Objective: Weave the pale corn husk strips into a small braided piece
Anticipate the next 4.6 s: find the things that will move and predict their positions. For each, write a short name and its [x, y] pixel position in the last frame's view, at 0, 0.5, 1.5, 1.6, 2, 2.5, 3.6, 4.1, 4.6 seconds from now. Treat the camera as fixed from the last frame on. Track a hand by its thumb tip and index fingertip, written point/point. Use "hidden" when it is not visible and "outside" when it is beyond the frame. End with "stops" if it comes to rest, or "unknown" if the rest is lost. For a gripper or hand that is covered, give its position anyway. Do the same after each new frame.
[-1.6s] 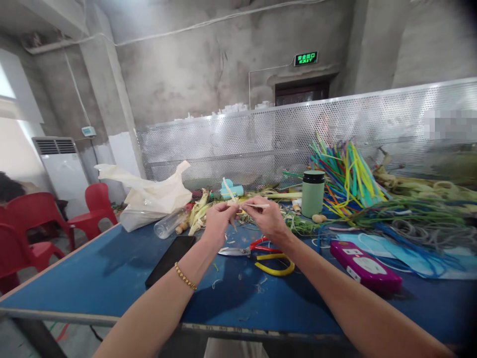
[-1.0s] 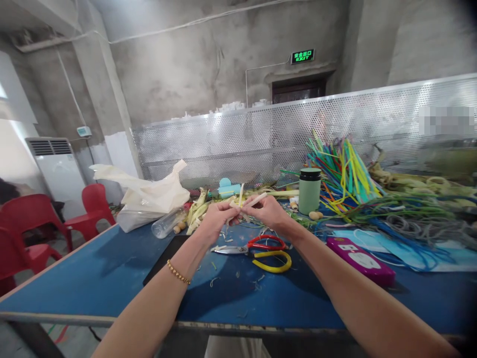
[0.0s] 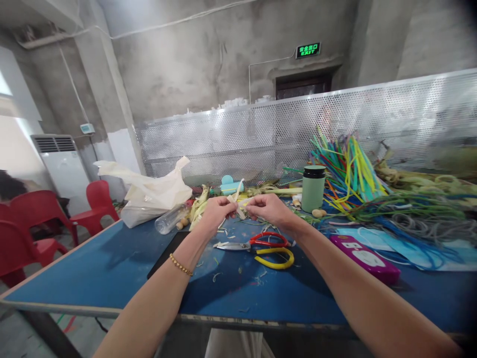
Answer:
left hand: [239, 204]/[237, 210] [237, 204]/[236, 209] [246, 213]/[241, 219] [246, 214]/[243, 220] [247, 218]/[244, 222] [246, 215]/[242, 220] [244, 214]/[239, 219] [240, 212]/[236, 216] [243, 213]/[242, 213]
right hand: [247, 209]/[251, 215] [251, 213]/[244, 209] [244, 207]/[246, 209] [245, 208]/[247, 209] [248, 211]/[247, 214] [245, 210]/[248, 211] [247, 210]/[246, 212] [256, 206]/[256, 209] [252, 206]/[248, 206]

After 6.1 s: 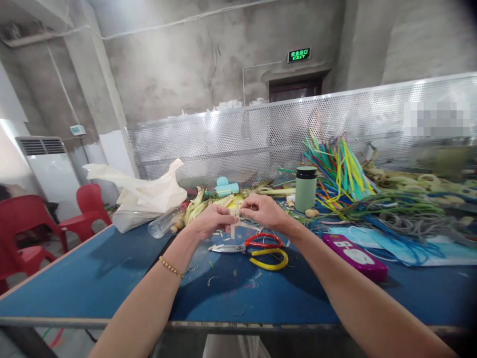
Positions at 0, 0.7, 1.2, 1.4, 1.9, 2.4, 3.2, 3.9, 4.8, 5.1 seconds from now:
pale corn husk braid: [234, 215] [234, 223] [235, 224] [235, 224] [240, 212] [236, 207] [235, 204] [231, 203] [242, 210] [243, 210]
left hand: [241, 221]/[231, 225] [240, 234]/[236, 233] [242, 232]/[236, 232] [243, 230]/[238, 230] [245, 220]/[239, 225] [240, 211]/[237, 215] [236, 206]/[236, 206] [233, 203]/[231, 204] [243, 213]/[244, 219] [245, 216]/[244, 221]
right hand: [243, 211]/[244, 216] [236, 222]/[236, 224] [233, 219]/[234, 224] [236, 215]/[229, 217] [240, 204]/[247, 212] unknown

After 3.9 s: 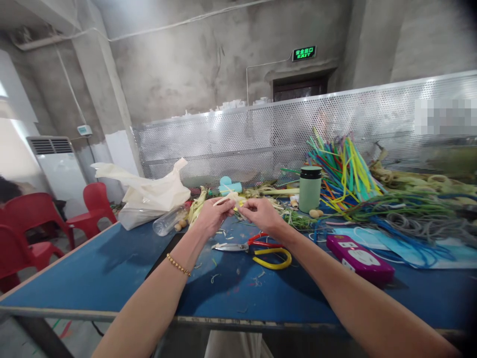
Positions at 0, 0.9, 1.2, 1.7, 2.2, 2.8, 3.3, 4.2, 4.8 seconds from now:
pale corn husk braid: [235, 202] [246, 209] [246, 209] [241, 208] [242, 208] [239, 218] [243, 210] [244, 209] [239, 207]
left hand: [237, 202]/[234, 203] [247, 212]/[247, 218] [248, 215]/[248, 220] [244, 211]/[242, 213] [243, 210]/[243, 212] [244, 221]/[245, 224] [246, 213]/[243, 217] [248, 209]/[247, 213] [244, 206]/[242, 213]
right hand: [239, 209]/[245, 217] [247, 199]/[250, 206] [246, 199]/[250, 205] [249, 206]/[252, 213] [252, 207]/[252, 211] [242, 216]/[235, 218] [250, 193]/[246, 194] [244, 203]/[248, 207] [242, 205]/[242, 211]

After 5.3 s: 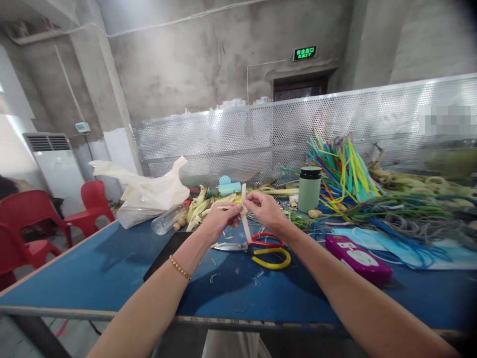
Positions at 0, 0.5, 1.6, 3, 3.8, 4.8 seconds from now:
left hand: [244, 206]/[242, 216] [238, 201]/[237, 210] [242, 205]/[242, 206] [252, 213]/[249, 222] [249, 210]/[244, 221] [241, 206]/[238, 205]
right hand: [244, 201]/[246, 206] [250, 195]/[250, 196] [246, 205]/[248, 210] [244, 200]/[251, 207] [244, 199]/[248, 208] [245, 202]/[245, 207]

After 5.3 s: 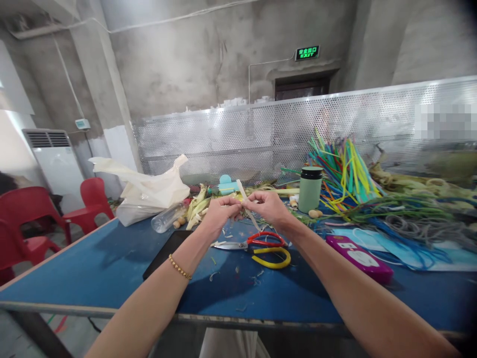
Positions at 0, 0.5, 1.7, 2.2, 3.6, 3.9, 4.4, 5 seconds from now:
left hand: [246, 207]/[243, 207] [245, 207]/[242, 208] [249, 211]/[243, 218] [249, 208]/[244, 221] [243, 205]/[239, 211] stops

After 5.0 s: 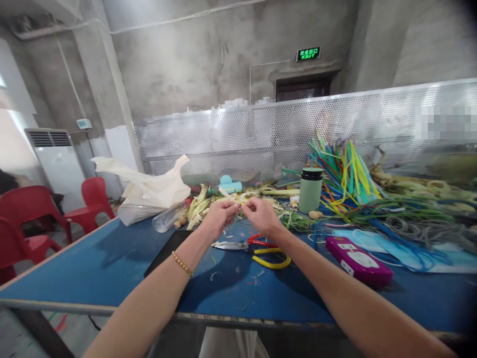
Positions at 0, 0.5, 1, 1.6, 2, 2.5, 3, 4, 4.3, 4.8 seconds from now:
left hand: [244, 205]/[238, 212] [248, 208]/[242, 214] [247, 208]/[239, 213] [248, 210]/[243, 216] [252, 213]/[248, 220] [252, 214]/[246, 223] [243, 207]/[240, 211] [244, 205]/[245, 203] [243, 203]/[243, 205] [243, 204]/[241, 206]
right hand: [242, 207]/[245, 213] [244, 202]/[248, 209] [245, 200]/[249, 207] [263, 185]/[263, 185] [245, 207]/[247, 210] [244, 208]/[246, 212] [253, 194]/[252, 198] [245, 208]/[247, 214] [241, 208]/[243, 212] [240, 211]/[243, 213]

